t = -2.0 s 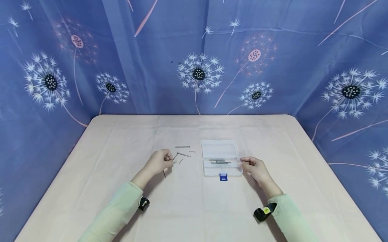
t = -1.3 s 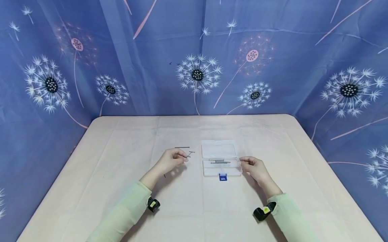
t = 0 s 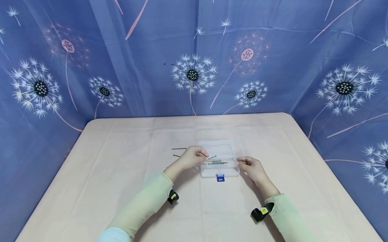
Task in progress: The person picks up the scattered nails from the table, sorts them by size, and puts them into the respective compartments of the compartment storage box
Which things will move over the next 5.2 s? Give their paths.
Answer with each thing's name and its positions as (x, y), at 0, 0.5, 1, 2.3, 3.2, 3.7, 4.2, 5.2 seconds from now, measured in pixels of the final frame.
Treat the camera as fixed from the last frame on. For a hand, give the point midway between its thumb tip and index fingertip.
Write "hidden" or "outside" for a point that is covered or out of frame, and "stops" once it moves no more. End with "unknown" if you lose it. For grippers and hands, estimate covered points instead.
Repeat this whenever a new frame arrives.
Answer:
long steel nail: (212, 157) (219, 160) (224, 159) hidden hidden hidden hidden hidden
left hand: (209, 158) (217, 160) (222, 159) (202, 159) (181, 164) (170, 169) (162, 172) (162, 174)

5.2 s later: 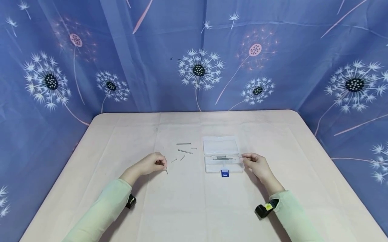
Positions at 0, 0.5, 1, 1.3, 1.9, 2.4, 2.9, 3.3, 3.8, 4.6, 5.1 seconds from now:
short thin nail: (167, 171) (166, 166) (167, 163) (173, 164) (189, 161) (205, 162) (212, 163) (215, 167) stops
left hand: (167, 169) (165, 163) (167, 161) (172, 159) (189, 159) (205, 158) (213, 158) (210, 156) (192, 147) (178, 154) (176, 160)

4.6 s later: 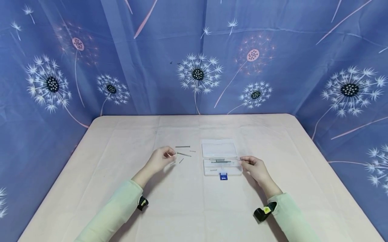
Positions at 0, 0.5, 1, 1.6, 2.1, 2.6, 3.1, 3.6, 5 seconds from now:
short thin nail: (173, 163) (173, 163) (175, 162) (175, 160) (182, 159) (196, 159) (210, 163) (215, 166) hidden
left hand: (177, 157) (175, 163) (174, 164) (175, 161) (182, 158) (196, 159) (210, 162) (215, 164) (188, 152)

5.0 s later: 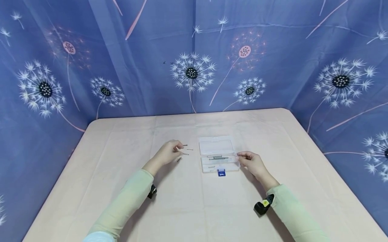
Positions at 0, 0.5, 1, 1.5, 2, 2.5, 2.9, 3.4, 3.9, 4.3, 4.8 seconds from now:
long steel nail: (183, 153) (183, 153) (183, 153) (181, 150) (183, 149) (191, 148) (202, 148) (212, 152) (216, 155) hidden hidden
left hand: (184, 151) (180, 153) (179, 154) (178, 150) (180, 148) (188, 149) (197, 150) (207, 152) (211, 155) (209, 153) (193, 143)

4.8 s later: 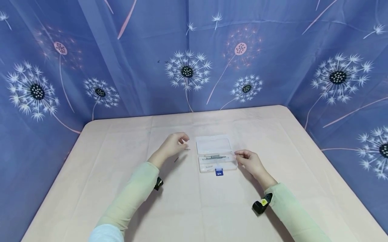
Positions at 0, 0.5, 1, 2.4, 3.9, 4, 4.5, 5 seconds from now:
long steel nail: (177, 145) (177, 145) (177, 145) (185, 141) (217, 150) (218, 151) (219, 155) hidden
left hand: (190, 143) (177, 146) (174, 148) (182, 143) (213, 152) (214, 152) (215, 152) (202, 149)

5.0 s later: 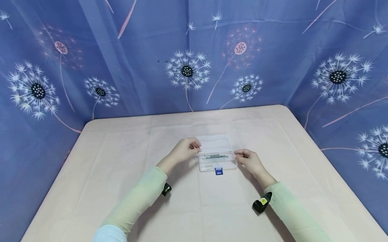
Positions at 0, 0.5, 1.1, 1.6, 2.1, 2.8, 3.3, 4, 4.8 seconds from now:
short thin nail: hidden hidden hidden (178, 158) (178, 159) (185, 152) (196, 156) (206, 162) (209, 164)
left hand: (202, 148) (188, 152) (179, 160) (178, 160) (177, 159) (184, 151) (194, 154) (205, 158) (191, 143)

